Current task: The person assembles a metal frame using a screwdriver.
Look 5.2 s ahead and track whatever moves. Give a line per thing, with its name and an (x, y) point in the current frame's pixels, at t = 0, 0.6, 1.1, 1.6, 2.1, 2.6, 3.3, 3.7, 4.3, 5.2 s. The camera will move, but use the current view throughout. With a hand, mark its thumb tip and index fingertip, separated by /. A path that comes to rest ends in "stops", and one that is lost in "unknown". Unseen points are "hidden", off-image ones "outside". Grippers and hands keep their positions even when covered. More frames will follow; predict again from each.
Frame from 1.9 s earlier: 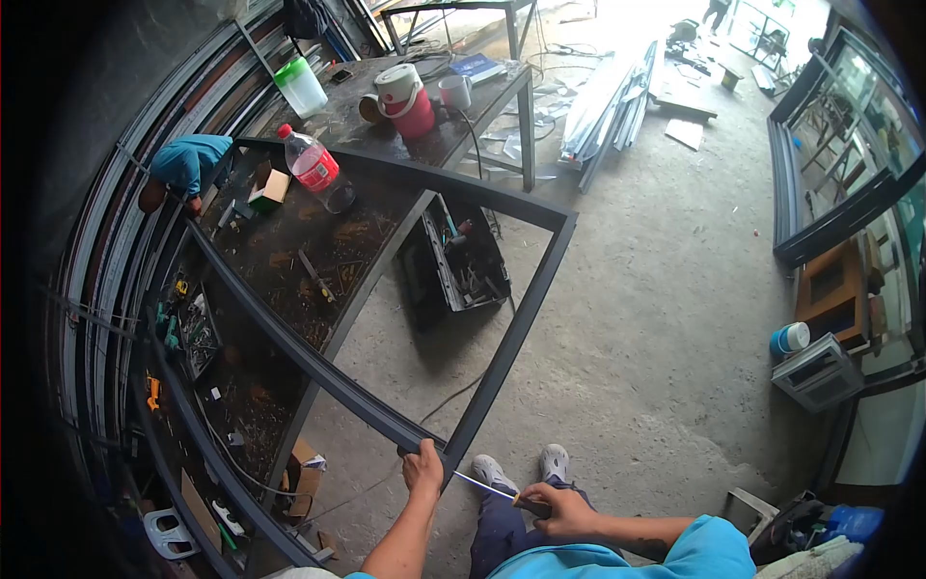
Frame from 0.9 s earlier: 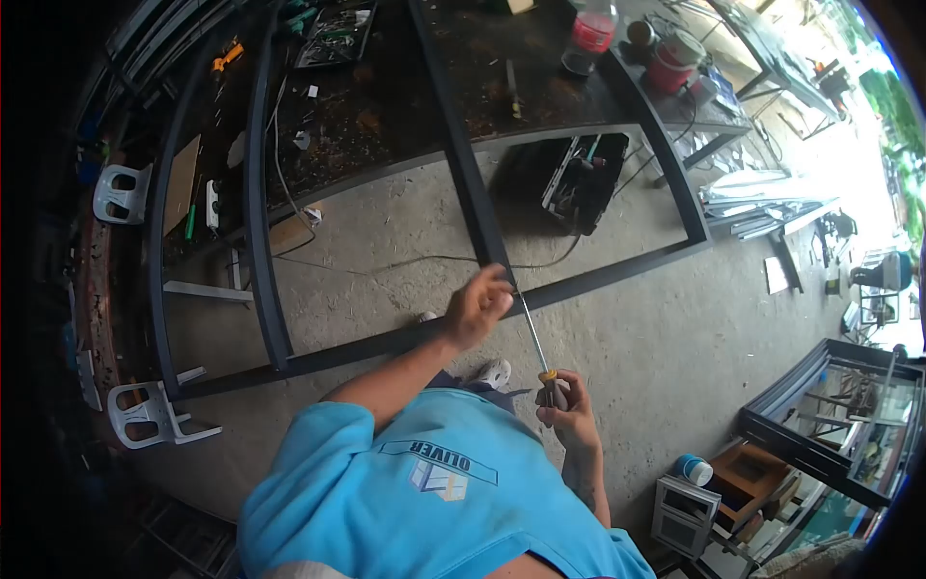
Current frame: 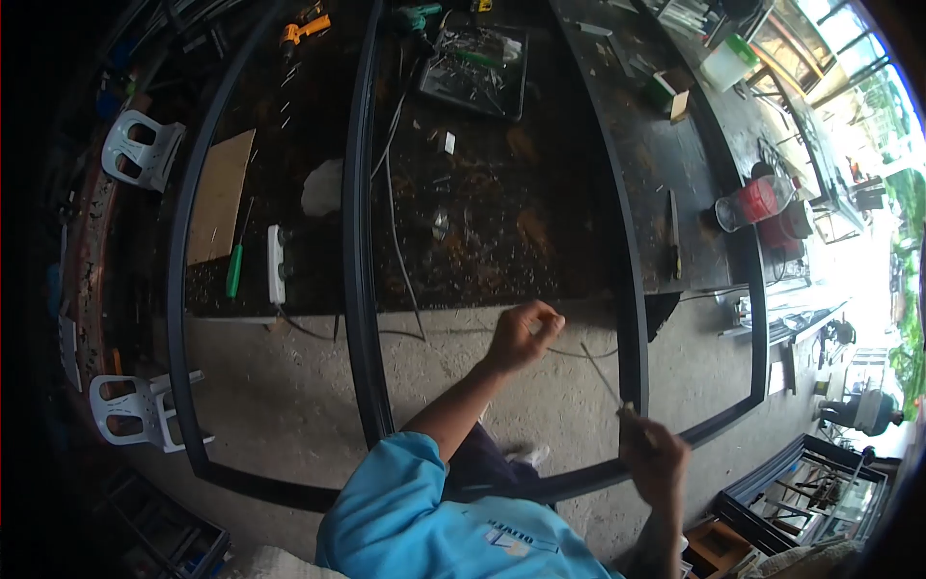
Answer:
yellow and brown screwdriver: (624, 410) (610, 334) (595, 273) (631, 307) (662, 339) (631, 524) (592, 536) (589, 526) (611, 518) (620, 515)
left hand: (562, 320)/(556, 323) (512, 130)/(504, 118) (503, 127)/(505, 127) (501, 109)/(500, 108) (576, 203)/(559, 189) (614, 462)/(609, 436) (635, 502)/(632, 494) (627, 487)/(620, 485) (630, 485)/(627, 474) (628, 482)/(627, 468)
right hand: (628, 446)/(640, 421) (581, 271)/(584, 275) (612, 289)/(605, 278) (617, 297)/(621, 294) (663, 359)/(663, 349) (623, 542)/(632, 531) (593, 548)/(590, 539) (587, 540)/(587, 531) (603, 532)/(611, 525) (613, 528)/(623, 523)

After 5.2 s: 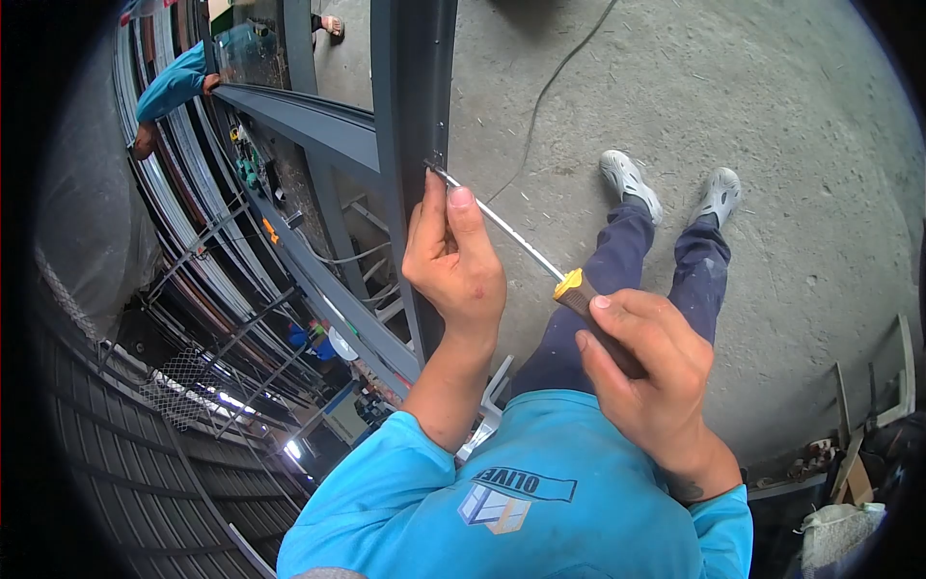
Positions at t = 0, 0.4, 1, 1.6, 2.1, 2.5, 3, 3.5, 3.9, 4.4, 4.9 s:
yellow and brown screwdriver: (570, 285) (569, 285) (573, 274) (570, 271) (553, 286) (592, 259) (594, 261) (568, 268) (582, 259) (590, 226) (584, 239)
left hand: (460, 195)/(441, 170) (457, 201)/(439, 171) (483, 223)/(496, 184) (486, 212)/(487, 183) (315, 152)/(354, 181) (325, 146)/(386, 175) (327, 156)/(387, 182) (331, 157)/(393, 188) (338, 149)/(397, 176) (348, 134)/(397, 170) (347, 140)/(395, 176)
right hand: (593, 336)/(601, 309) (596, 338)/(595, 309) (635, 301)/(607, 278) (650, 330)/(635, 292) (626, 344)/(618, 309) (647, 279)/(621, 267) (634, 264)/(610, 273) (587, 305)/(611, 288) (608, 292)/(608, 255) (628, 259)/(637, 253) (607, 272)/(640, 242)

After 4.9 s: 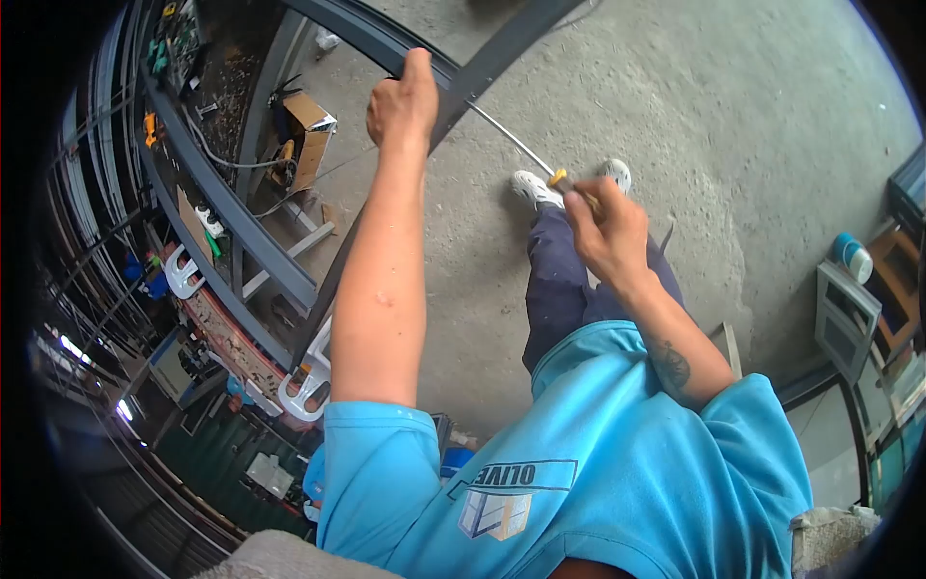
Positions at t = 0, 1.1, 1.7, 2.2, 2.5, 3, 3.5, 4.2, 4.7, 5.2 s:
left hand: (420, 52)/(407, 94) (414, 58)/(415, 101) (411, 54)/(415, 99) (413, 49)/(412, 95) (420, 49)/(412, 98) (423, 39)/(420, 85) (420, 42)/(422, 91) (427, 42)/(426, 93) (427, 46)/(425, 100) (422, 46)/(413, 99)
right hand: (569, 197)/(585, 188) (576, 191)/(562, 199) (580, 185)/(563, 201) (578, 193)/(565, 206) (576, 192)/(572, 197) (576, 191)/(582, 183) (583, 199)/(591, 180) (570, 197)/(583, 195) (578, 195)/(588, 176) (574, 200)/(575, 182)

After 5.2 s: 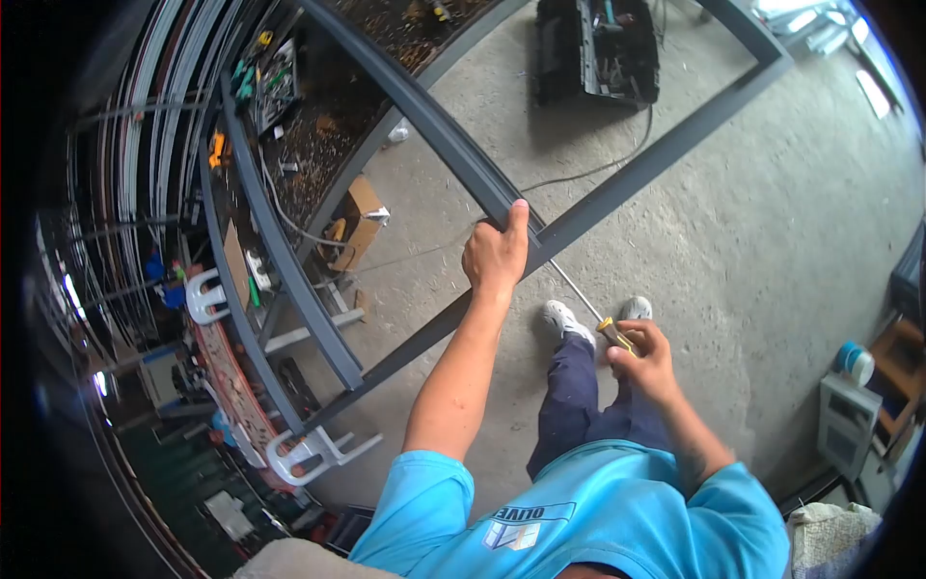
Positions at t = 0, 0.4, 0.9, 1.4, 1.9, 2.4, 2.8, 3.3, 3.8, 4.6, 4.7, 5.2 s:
yellow and brown screwdriver: (605, 324) (597, 328) (605, 327) (602, 332) (601, 338) (653, 332) (690, 445) (615, 383) (300, 258) (312, 368) (311, 397) (313, 409)
left hand: (522, 202)/(499, 240) (516, 206)/(499, 237) (525, 199)/(510, 225) (522, 204)/(500, 235) (524, 207)/(517, 221) (531, 217)/(521, 227) (449, 268)/(449, 257) (382, 327)/(388, 318) (362, 326)/(362, 320) (267, 402)/(283, 397) (261, 424)/(277, 419) (284, 387)/(301, 381)
right hand: (616, 345)/(617, 330) (614, 335)/(612, 339) (616, 348)/(619, 333) (611, 372)/(615, 335) (606, 382)/(603, 356) (650, 373)/(661, 340) (659, 429)/(674, 423) (570, 378)/(588, 377) (320, 287)/(304, 265) (305, 149)/(305, 144) (312, 116)/(312, 115) (292, 140)/(292, 142)

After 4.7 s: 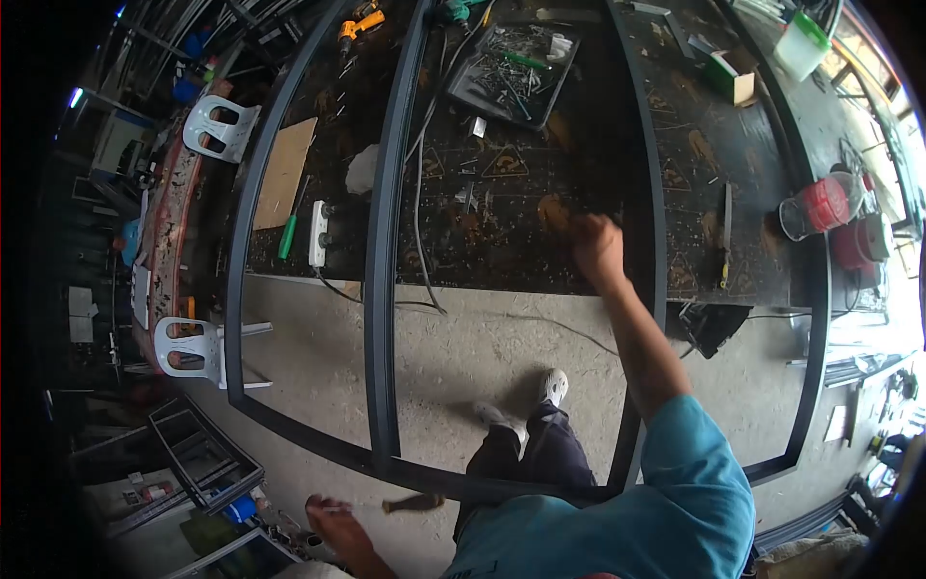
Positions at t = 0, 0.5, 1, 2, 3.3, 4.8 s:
yellow and brown screwdriver: (388, 507) (406, 533) (364, 517) (381, 574) (354, 573) (348, 548)
left hand: (307, 507)/(316, 495) (354, 482)/(374, 480) (387, 474)/(388, 456) outside (397, 569)/(398, 562) (322, 527)/(327, 527)
right hand: (578, 229)/(577, 225) (549, 240)/(544, 238) (397, 459)/(397, 456) outside/(383, 569) (339, 569)/(354, 568) (346, 560)/(357, 549)

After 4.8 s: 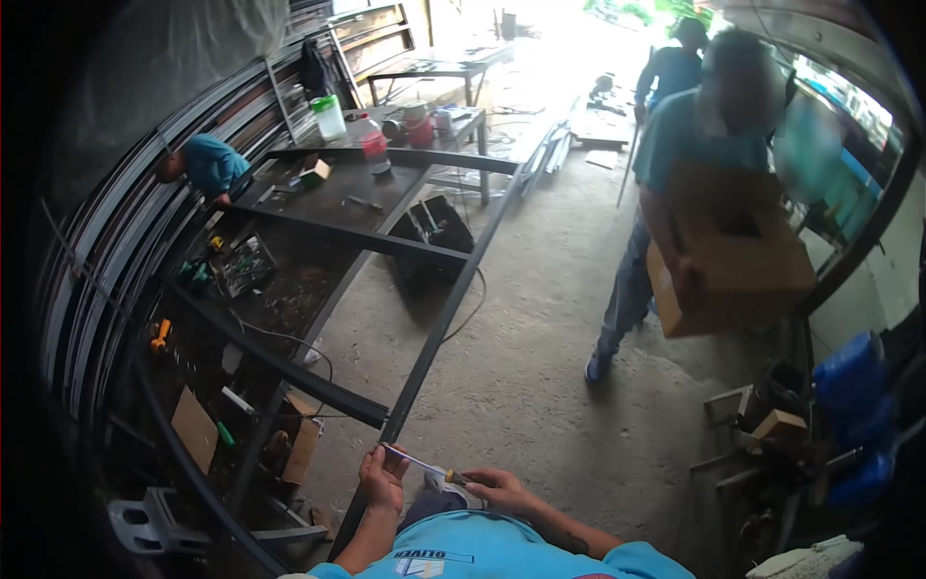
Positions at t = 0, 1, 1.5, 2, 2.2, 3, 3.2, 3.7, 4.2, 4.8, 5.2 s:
yellow and brown screwdriver: (449, 475) (438, 456) (485, 449) (485, 460) (487, 459) (467, 463) (462, 466) (455, 472) (451, 470) stops
dark gray metal crossbar: (260, 358) (272, 361) (294, 378) (277, 376) (271, 375) (254, 362) (253, 372) (247, 375) (250, 378) (254, 388) (262, 388)
small screw: (382, 444) (430, 422) (446, 414) (440, 429) (442, 421) (417, 433) (409, 436) (397, 442) (400, 436) stops
left hand: (378, 447)/(383, 445) (380, 424)/(384, 419) (385, 407)/(387, 416) (374, 410)/(389, 415) (369, 414)/(384, 422) (356, 424)/(371, 430) (356, 426)/(368, 429) (351, 429)/(359, 429) (356, 430)/(361, 429) (362, 430)/(370, 430) (371, 433)/(376, 434)
right hand: (468, 485)/(462, 475) (444, 470)/(447, 461) (494, 461)/(495, 452) (495, 470)/(496, 461) (496, 469)/(497, 460) (480, 473)/(479, 462) (477, 476)/(475, 464) (470, 480)/(467, 468) stops

